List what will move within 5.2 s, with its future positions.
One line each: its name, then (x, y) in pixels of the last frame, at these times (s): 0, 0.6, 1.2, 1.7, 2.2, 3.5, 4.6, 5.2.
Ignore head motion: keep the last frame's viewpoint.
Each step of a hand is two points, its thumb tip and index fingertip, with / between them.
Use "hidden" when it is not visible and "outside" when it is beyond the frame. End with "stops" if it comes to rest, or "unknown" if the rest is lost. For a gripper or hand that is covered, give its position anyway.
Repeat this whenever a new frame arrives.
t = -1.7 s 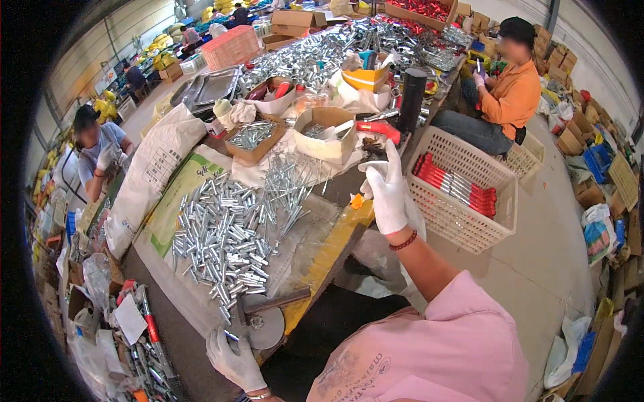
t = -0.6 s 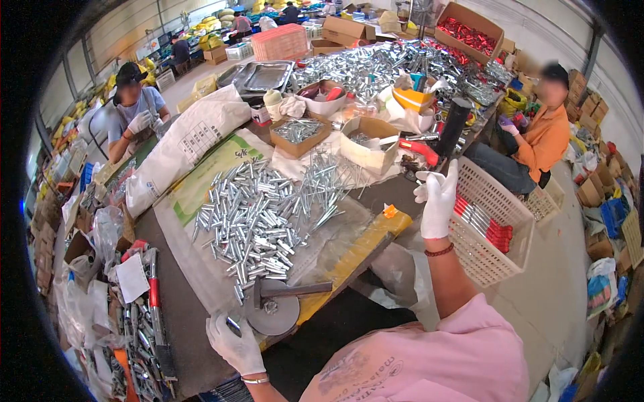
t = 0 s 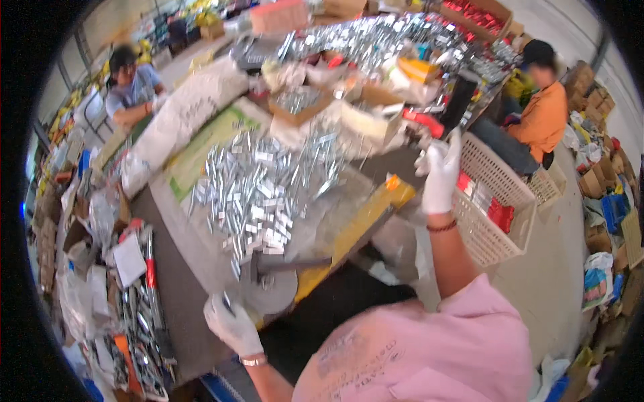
thin silver metal rod: hidden (331, 183) (320, 195) (335, 190) stops
right hand: (433, 146)/(453, 131) (348, 180)/(349, 174) (333, 196)/(337, 193) (343, 194)/(345, 191) (341, 198)/(344, 195) (335, 186)/(339, 182) (332, 188)/(332, 187) (335, 185)/(340, 184)

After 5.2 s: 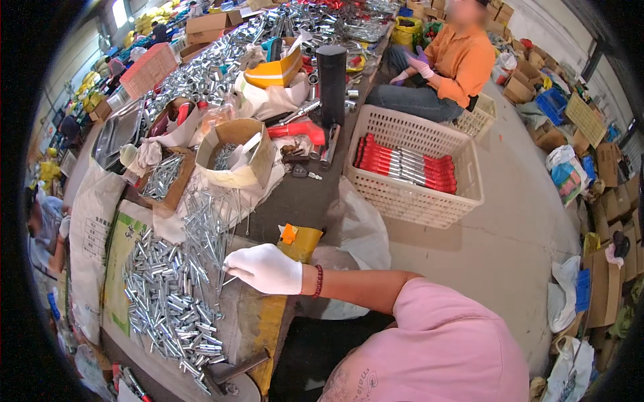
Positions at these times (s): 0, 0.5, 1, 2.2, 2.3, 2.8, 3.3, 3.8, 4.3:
right hand: (230, 273)/(234, 268) (231, 276)/(234, 268) (230, 276)/(235, 268) (230, 278)/(234, 270) (230, 276)/(235, 269) (230, 278)/(234, 270) (230, 275)/(234, 269) (230, 275)/(227, 270) (231, 268)/(219, 261)

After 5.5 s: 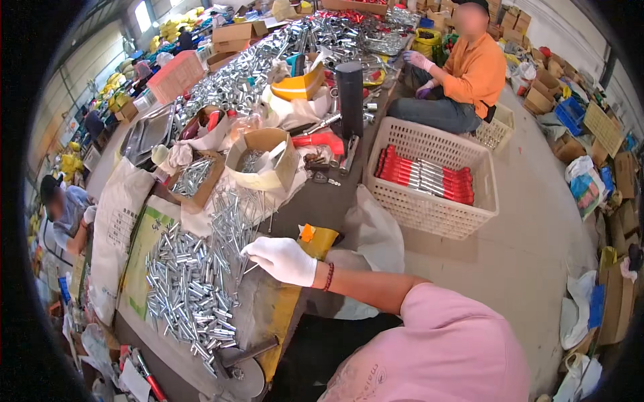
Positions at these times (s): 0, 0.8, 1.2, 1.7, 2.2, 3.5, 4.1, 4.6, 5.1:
short silver metal socket: hidden outside (234, 394) (249, 380) (243, 384) (253, 380) (251, 384) (252, 380) (253, 378)
thin silver metal rod: (251, 268) (253, 332) (256, 363) (255, 368) (259, 365) (255, 375) (256, 367) (254, 368) (253, 375)
left hand: (215, 394)/(203, 393) outside/(207, 392) (236, 392)/(230, 387) (253, 389)/(244, 383) (247, 389)/(241, 384) (256, 384)/(250, 382) (256, 386)/(249, 386) (255, 384)/(249, 384) (255, 381)/(252, 382)
right hand: (253, 257)/(248, 252) (278, 186)/(284, 185) (266, 356)/(258, 356) (259, 359)/(259, 360) (259, 361)/(260, 361) (259, 367)/(257, 369) (249, 285)/(242, 284) (246, 350)/(240, 355) (249, 369)/(232, 373)

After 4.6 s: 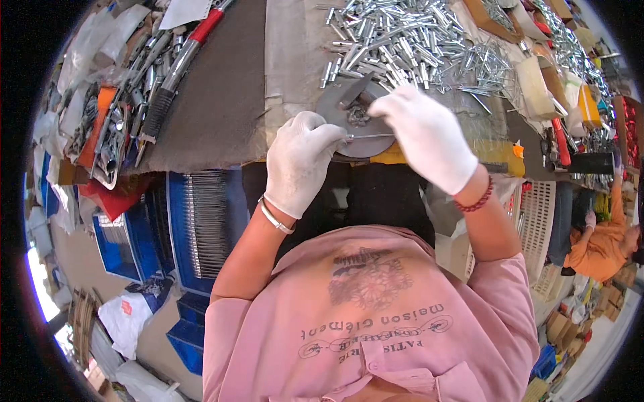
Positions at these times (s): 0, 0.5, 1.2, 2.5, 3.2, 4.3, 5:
hammer with dark handle: (372, 99) (372, 99) (372, 99) (372, 99) (372, 99) (372, 99) (401, 122)
short silver metal socket: (344, 139) (347, 137) hidden (345, 143) (286, 143) hidden hidden
thin silver metal rod: (370, 136) (357, 137) hidden (361, 157) (312, 187) hidden hidden
left hand: (336, 144)/(338, 137) (341, 142)/(341, 139) (340, 142)/(338, 134) (336, 144)/(337, 131) (293, 164)/(273, 136) (159, 178)/(156, 180) (315, 80)/(321, 68)
right hand: (395, 118)/(384, 112) (365, 130)/(348, 110) (357, 133)/(340, 107) (379, 173)/(379, 162) (372, 170)/(362, 143) (382, 150)/(368, 131) (440, 142)/(435, 129)

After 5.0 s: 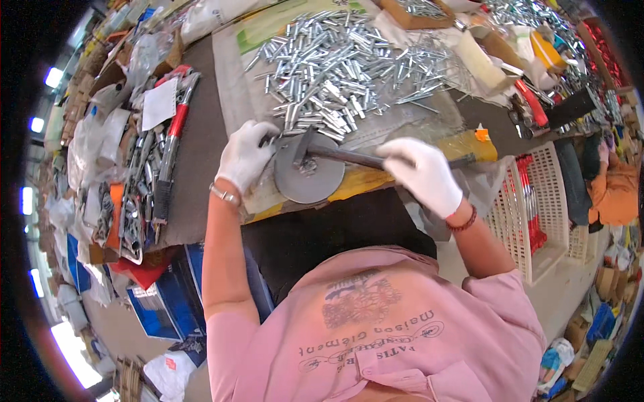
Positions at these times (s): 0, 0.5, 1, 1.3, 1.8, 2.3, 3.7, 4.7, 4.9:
hammer with dark handle: (347, 157) (329, 150) stops
short silver metal socket: (270, 141) (263, 162) (296, 184) (300, 189) (305, 187) (305, 188) stops
thin silver metal rod: (425, 107) (431, 109) (344, 160) (315, 185) (315, 185) (312, 186) (312, 185) (306, 189) (307, 191)
short silver metal socket: hidden (275, 148) (252, 166) stops
left hand: (273, 143)/(275, 131) (261, 167)/(265, 149) (297, 190)/(295, 183) (301, 195)/(297, 188) stops
right hand: (391, 160)/(383, 150) (452, 112)/(452, 108) (370, 158)/(366, 153) (337, 179)/(336, 178) (337, 179)/(334, 178) (336, 179)/(328, 179) (332, 179)/(331, 178) (321, 182)/(318, 182) (320, 185)/(318, 184)

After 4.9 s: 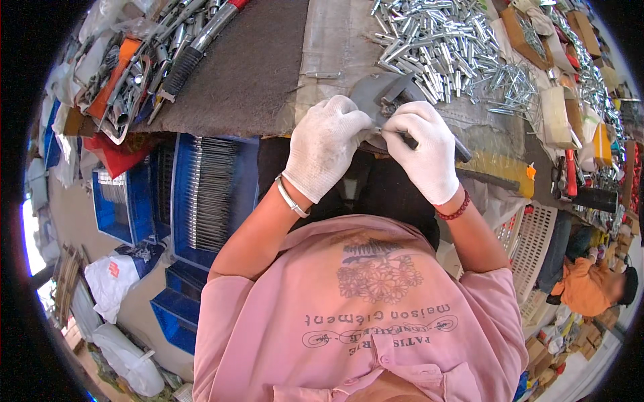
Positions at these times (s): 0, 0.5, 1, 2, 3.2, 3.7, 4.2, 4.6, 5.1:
hammer with dark handle: (422, 105) (422, 105) (423, 120) (426, 104) stops
short silver metal socket: (374, 131) (374, 126) (372, 126) (367, 133) (230, 135) (206, 160) hidden hidden hidden
thin silver metal rod: (382, 132) (381, 126) (401, 133) (387, 142) (258, 164) hidden hidden hidden hidden
short silver metal socket: (323, 75) (323, 75) (323, 75) (323, 75) (323, 75) (323, 75) (323, 75) (323, 75) (341, 93)
left hand: (361, 130)/(365, 124) (365, 126)/(366, 121) (362, 131)/(364, 124) (360, 135)/(361, 128) (243, 150)/(228, 130) (213, 160)/(204, 160) (181, 170)/(174, 172) (277, 86)/(276, 76) (332, 98)/(332, 91)
right hand: (389, 132)/(390, 131) (393, 129)/(392, 125) (440, 144)/(435, 115) (399, 150)/(413, 148) (404, 139)/(391, 110) (414, 132)/(401, 111) (388, 145)/(373, 121) (384, 156)/(371, 142) (499, 113)/(497, 113)

